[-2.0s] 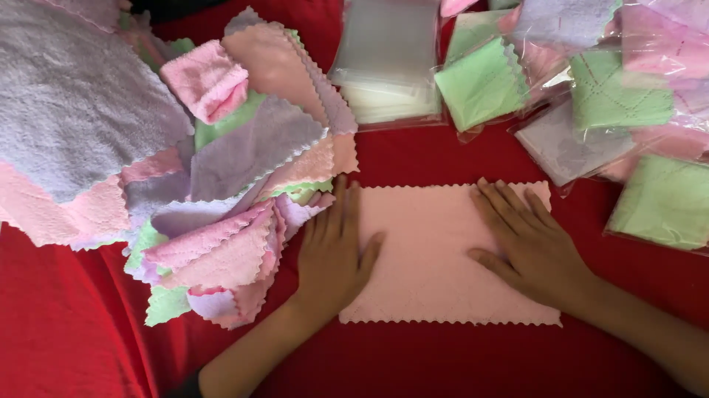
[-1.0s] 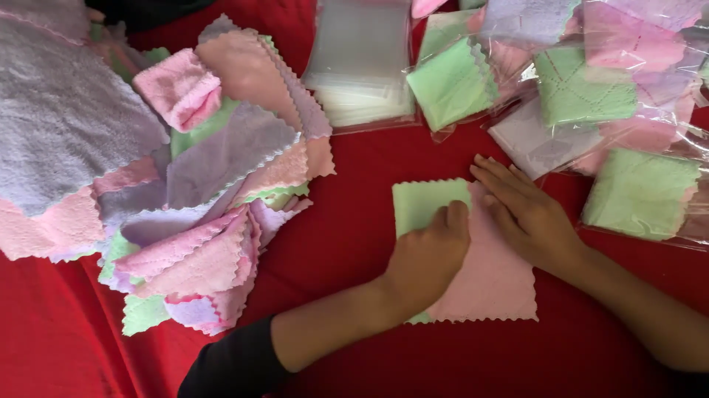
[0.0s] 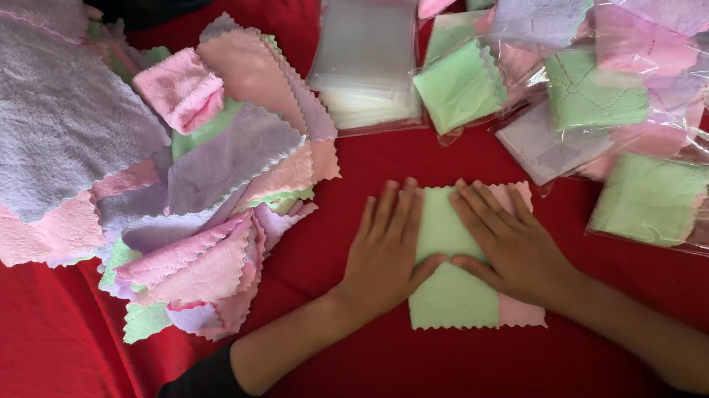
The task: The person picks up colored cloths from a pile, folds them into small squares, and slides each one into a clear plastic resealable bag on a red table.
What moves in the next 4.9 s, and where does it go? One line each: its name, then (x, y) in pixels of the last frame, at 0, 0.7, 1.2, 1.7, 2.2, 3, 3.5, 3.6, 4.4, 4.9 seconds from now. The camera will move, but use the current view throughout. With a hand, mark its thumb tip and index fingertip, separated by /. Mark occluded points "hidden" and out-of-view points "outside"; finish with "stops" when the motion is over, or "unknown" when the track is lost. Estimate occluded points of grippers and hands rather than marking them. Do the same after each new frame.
pink and green two-sided cloth: (460, 256) (460, 256) (454, 248) (428, 245) (417, 239) (418, 247) (417, 249) (417, 249) (430, 227) (434, 229)
left hand: (447, 255)/(420, 191) (386, 214)/(387, 171) (468, 307)/(469, 234) (420, 181)/(415, 181) (410, 186)/(394, 189) (397, 200)/(417, 189) (396, 212)/(413, 208) (406, 240)/(406, 247) (413, 251)/(414, 242) (429, 255)/(442, 218)
right hand: (452, 263)/(453, 195) (489, 225)/(493, 193) (491, 243)/(517, 255) (430, 233)/(431, 225) (421, 347)/(408, 324) (429, 268)/(417, 214) (461, 316)/(428, 296) (466, 309)/(434, 293) (456, 217)/(470, 214) (464, 160)/(464, 156)

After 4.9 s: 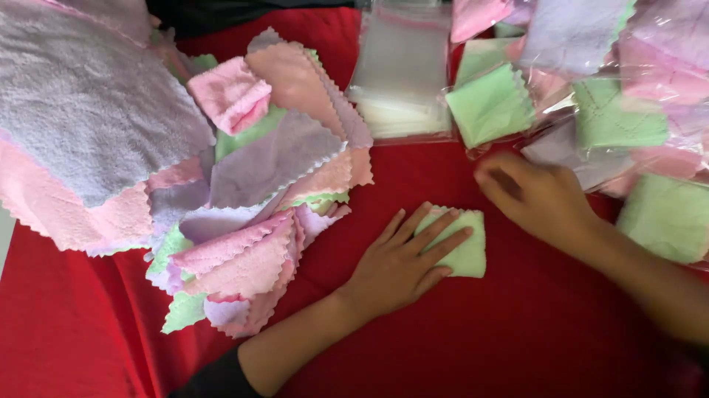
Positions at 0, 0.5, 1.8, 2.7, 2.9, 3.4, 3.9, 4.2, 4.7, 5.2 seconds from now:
pink and green two-sided cloth: (454, 242) (454, 242) (447, 242) (471, 253) (480, 253) (497, 223) (479, 215) (474, 227) (467, 252) (467, 255)
clear plastic resealable bag: hidden hidden (394, 183) (396, 300) (413, 307) (432, 287) (422, 284) (414, 282) (410, 290) (421, 288)
left hand: (452, 268)/(466, 232) (448, 264)/(462, 223) (367, 201)/(372, 188) (418, 280)/(408, 274) (439, 276)/(443, 280) (440, 263)/(448, 251) (435, 259)/(441, 237) (428, 251)/(431, 228) (431, 250)/(439, 225) (440, 267)/(442, 226)
right hand: (486, 179)/(486, 175) (451, 133)/(450, 133) (459, 219)/(455, 202) (475, 257)/(479, 238) (481, 249)/(469, 207) (514, 231)/(520, 166) (492, 226)/(499, 170) (488, 230)/(482, 181) (475, 255)/(458, 208) (457, 249)/(464, 220)

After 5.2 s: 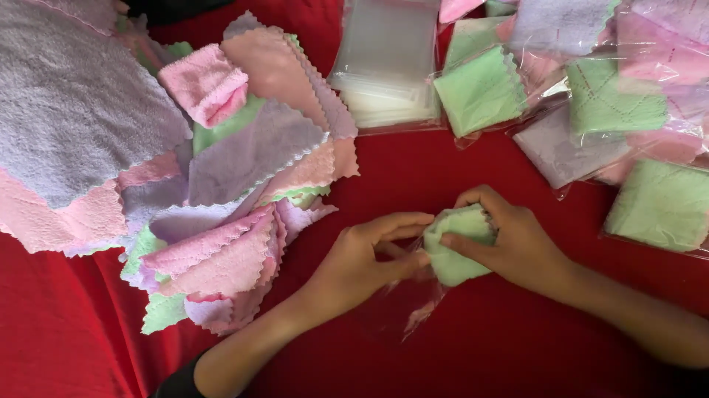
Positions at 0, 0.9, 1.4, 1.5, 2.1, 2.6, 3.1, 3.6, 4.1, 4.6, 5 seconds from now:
pink and green two-sided cloth: (458, 245) (422, 271) (435, 199) (430, 202) (425, 213) (431, 215) (430, 201) (418, 272) (443, 223) (444, 260) (440, 259)
clear plastic resealable bag: (408, 282) (381, 298) (406, 170) (397, 174) (406, 197) (422, 208) (430, 201) (418, 272) (451, 203) (446, 239) (440, 241)
left hand: (426, 261)/(430, 218) (411, 237)/(421, 215) (424, 234)/(422, 198) (420, 223)/(416, 196) (440, 256)/(440, 229) (447, 262)/(455, 231) (436, 280)/(453, 272) (406, 232)/(412, 234) (404, 223)/(413, 211) (416, 233)/(416, 226) (412, 227)/(409, 207)
right hand: (447, 241)/(454, 211) (440, 258)/(430, 241) (457, 213)/(454, 195) (453, 219)/(451, 203) (449, 237)/(448, 236) (454, 234)/(471, 258) (462, 210)/(451, 207) (445, 235)/(434, 223) (471, 205)/(455, 185) (483, 223)/(475, 235) (461, 221)/(452, 227)

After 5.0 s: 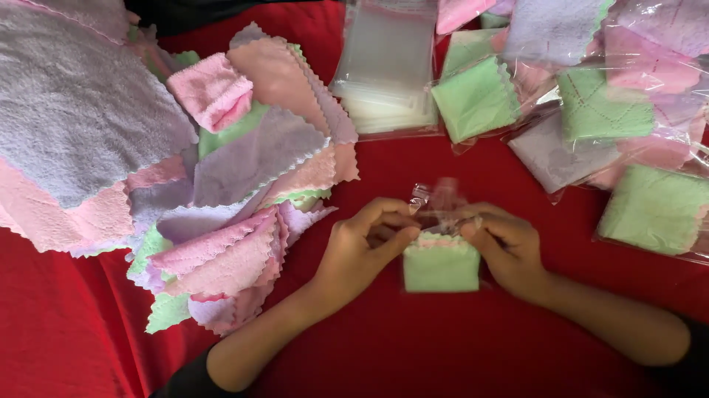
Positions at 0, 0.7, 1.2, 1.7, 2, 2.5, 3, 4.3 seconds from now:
pink and green two-sided cloth: (441, 263) (433, 254) (433, 254) (479, 197) outside hidden hidden hidden
clear plastic resealable bag: (441, 245) (426, 230) (426, 230) (485, 196) outside hidden hidden hidden
lavender and green two-sided cloth: (256, 155) (256, 155) (256, 155) (256, 155) (256, 155) (256, 155) (256, 155) (222, 111)
left hand: (414, 232)/(411, 212) (429, 262)/(428, 212) (427, 262)/(429, 215) (441, 288)/(447, 246) (437, 277)/(447, 224) (430, 262)/(424, 207) (334, 174)/(319, 140) (153, 104)/(182, 92)
right hand: (462, 226)/(453, 232) (431, 261)/(429, 209) (458, 226)/(465, 208) (526, 188)/(517, 173) outside/(703, 41) (477, 200)/(467, 178) (442, 252)/(421, 222) (438, 243)/(417, 215)

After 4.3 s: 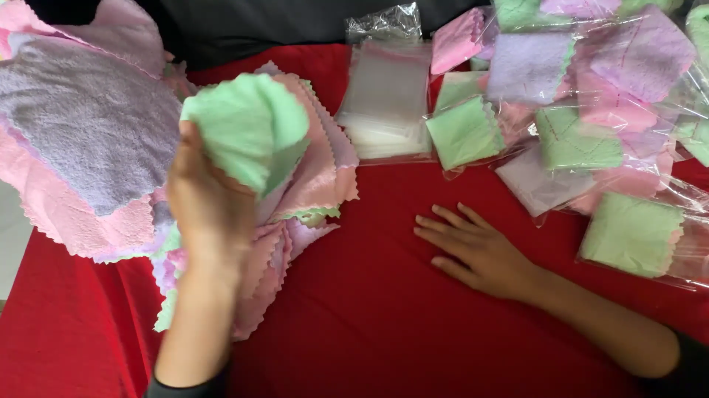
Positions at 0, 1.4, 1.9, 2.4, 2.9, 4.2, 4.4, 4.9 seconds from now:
lavender and green two-sided cloth: (246, 133) (446, 272) (444, 238) (439, 241) (438, 263) (451, 259) (468, 258) (477, 256)
left hand: (186, 126)/(211, 116) (355, 192)/(360, 199) (347, 186)/(366, 174) (357, 288)/(376, 279) (371, 322)/(381, 323) (393, 240)/(376, 230) (450, 232)/(436, 213) (501, 261)/(479, 228)
right hand: (435, 260)/(415, 233) (484, 248)/(497, 245) (494, 204)/(506, 197) (485, 307)/(481, 298) (507, 327)/(510, 334) (464, 250)/(468, 201) (479, 236)/(478, 194) (508, 224)/(502, 192)

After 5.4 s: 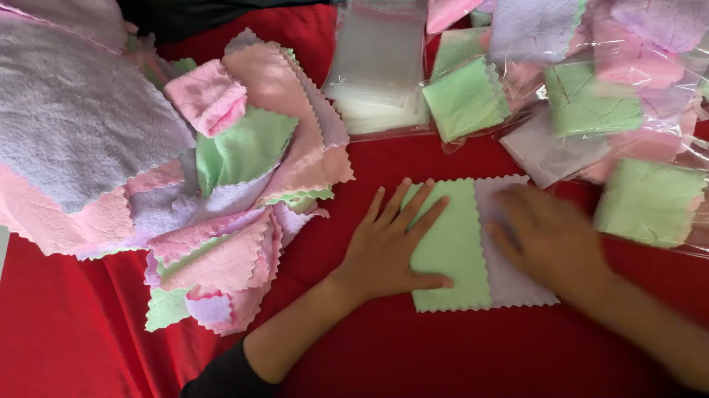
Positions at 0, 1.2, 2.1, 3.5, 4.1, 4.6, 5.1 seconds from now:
lavender and green two-sided cloth: (479, 244) (438, 242) (444, 250) stops
left hand: (452, 287)/(444, 199) (417, 186)/(409, 185) (443, 282)/(420, 203) (420, 255)/(409, 248) (452, 282)/(461, 237) (446, 273)/(466, 242) (445, 279)/(458, 243)
right hand: (493, 226)/(499, 199) (427, 239)/(434, 236) (465, 266)/(449, 200) (475, 256)/(471, 233) (470, 238)/(471, 225) (451, 152)/(450, 148) (409, 114)/(407, 119)

